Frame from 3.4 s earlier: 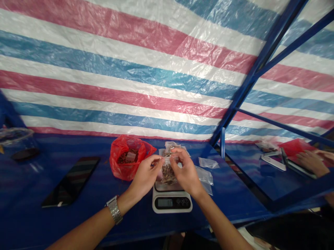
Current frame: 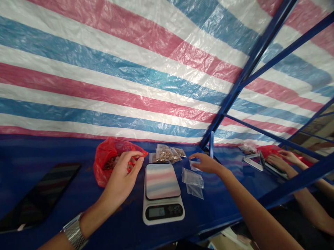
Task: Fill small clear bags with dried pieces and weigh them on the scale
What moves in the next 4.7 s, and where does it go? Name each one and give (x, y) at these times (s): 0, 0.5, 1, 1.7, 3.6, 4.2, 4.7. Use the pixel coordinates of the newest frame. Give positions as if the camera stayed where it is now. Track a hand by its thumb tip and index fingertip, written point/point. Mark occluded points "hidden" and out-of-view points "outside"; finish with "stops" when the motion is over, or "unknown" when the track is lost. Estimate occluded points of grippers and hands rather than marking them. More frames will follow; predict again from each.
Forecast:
small clear zip bag: (194, 165) (183, 165) (154, 174) (121, 171) (98, 155) (94, 159) (87, 154)
red plastic bag of dried pieces: (113, 161) (113, 161) (113, 161) (113, 161) (123, 163) (123, 170) (123, 173)
small clear plastic scoop cup: (119, 162) (119, 162) (119, 162) hidden (130, 157) (129, 164) (131, 162)
left hand: (142, 158)/(142, 155) (158, 169)/(158, 166) (150, 168)/(148, 165) (138, 154)/(145, 155) (112, 163)/(114, 154) (118, 169)/(122, 159) (111, 152)/(109, 151)
right hand: (193, 164)/(189, 159) (181, 169)/(176, 152) (162, 173)/(161, 167) (145, 174)/(147, 167) (137, 158)/(131, 155) (131, 166)/(125, 162) (131, 164)/(129, 161)

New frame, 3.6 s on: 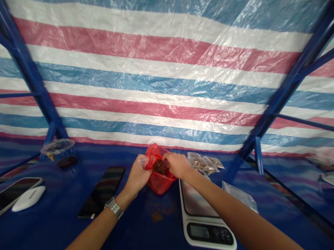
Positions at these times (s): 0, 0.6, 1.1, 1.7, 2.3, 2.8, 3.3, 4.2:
small clear zip bag: (144, 162) (143, 165) (144, 160) (155, 163) (148, 164) (148, 174) (141, 175) (134, 168)
red plastic bag of dried pieces: (160, 170) (161, 177) (162, 180) (162, 180) (162, 180) (161, 177) (160, 170) (156, 169)
small clear plastic scoop cup: (165, 165) (165, 171) (168, 170) (163, 158) (156, 159) (164, 166) (168, 166) (160, 168)
left hand: (150, 169)/(151, 161) (156, 175)/(159, 166) (149, 158)/(148, 158) (161, 166)/(160, 152) (162, 163)/(158, 156) (155, 177)/(150, 173) (143, 171)/(141, 170) (139, 172)/(137, 167)
right hand: (171, 166)/(164, 162) (166, 174)/(160, 169) (167, 172)/(164, 168) (166, 162)/(154, 157) (166, 158)/(149, 155) (170, 166)/(161, 164) (173, 168)/(165, 166) (168, 174)/(157, 169)

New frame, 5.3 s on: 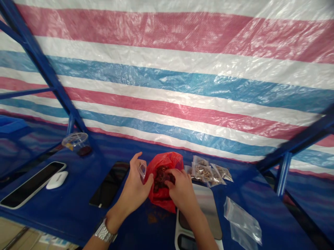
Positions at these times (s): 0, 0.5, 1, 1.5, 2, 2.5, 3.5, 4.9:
small clear zip bag: (142, 171) (153, 175) (155, 178) (141, 178) (141, 177) (141, 176) (140, 173) (139, 176)
red plastic bag of dried pieces: (164, 181) (164, 181) (164, 181) (164, 181) (162, 179) (161, 180) (163, 182) (159, 188)
small clear plastic scoop cup: (168, 178) (164, 173) (161, 172) (169, 177) (165, 181) (163, 180) (164, 176) (164, 181)
left hand: (152, 174)/(142, 154) (153, 179)/(155, 159) (163, 180)/(159, 166) (152, 176)/(145, 171) (148, 184)/(145, 169) unknown
right hand: (169, 181)/(164, 174) (169, 176)/(163, 168) (170, 180)/(153, 171) (177, 178)/(167, 171) (172, 183)/(164, 178) (168, 184)/(162, 178) (171, 182)/(163, 176) (171, 180)/(162, 175)

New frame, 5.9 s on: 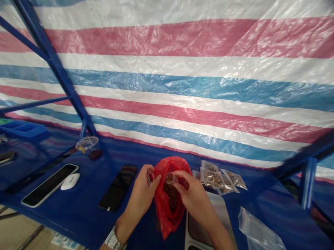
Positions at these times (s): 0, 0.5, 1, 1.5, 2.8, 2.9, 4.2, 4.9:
small clear zip bag: (150, 178) (156, 182) (154, 179) (142, 176) (180, 189) (181, 189) (212, 212) (212, 212)
small clear plastic scoop cup: (171, 178) (159, 178) (172, 173) (173, 184) hidden hidden (174, 182) (174, 182)
left hand: (159, 175)/(156, 173) (161, 182)/(161, 171) (162, 178)/(159, 169) (155, 172)/(145, 161) (186, 198)/(183, 183) (186, 198)/(186, 185) (180, 208)/(189, 203) (182, 207)/(190, 204)
right hand: (176, 183)/(170, 176) (169, 184)/(157, 176) (177, 178)/(170, 171) (176, 185)/(169, 179) (192, 180)/(191, 184) (193, 182)/(191, 186) (224, 182)/(216, 177) (225, 189)/(217, 185)

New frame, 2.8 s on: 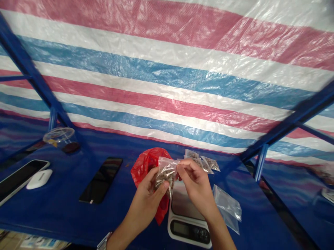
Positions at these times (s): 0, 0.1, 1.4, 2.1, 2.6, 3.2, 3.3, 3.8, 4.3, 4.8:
small clear zip bag: (166, 175) (167, 175) (192, 192) (192, 192) (189, 186) (156, 173) (156, 172) (155, 172) (163, 171) (166, 180)
left hand: (170, 182)/(168, 170) (171, 182)/(171, 171) (165, 192)/(173, 187) (167, 191)/(174, 187) (182, 216)/(192, 219) (185, 236)/(188, 234) (184, 236)/(187, 233) unknown
right hand: (177, 166)/(176, 170) (178, 167)/(176, 171) (203, 166)/(197, 163) (204, 172)/(197, 169) (187, 189)/(187, 175) (161, 176)/(154, 170) (161, 176)/(154, 169) (160, 178)/(154, 166) (163, 176)/(162, 160) (170, 183)/(167, 171)

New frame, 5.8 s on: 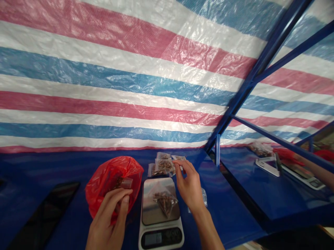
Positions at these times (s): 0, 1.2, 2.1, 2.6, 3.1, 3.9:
left hand: (127, 200)/(130, 192) (125, 222)/(143, 205) (136, 194)/(144, 189) (130, 202)/(139, 197) (135, 201)/(144, 199) (131, 199)/(138, 202)
right hand: (178, 164)/(172, 162) (168, 175)/(165, 178) (171, 178)/(168, 184) (173, 180)/(170, 187) (172, 187)/(167, 194) (169, 191)/(168, 183)

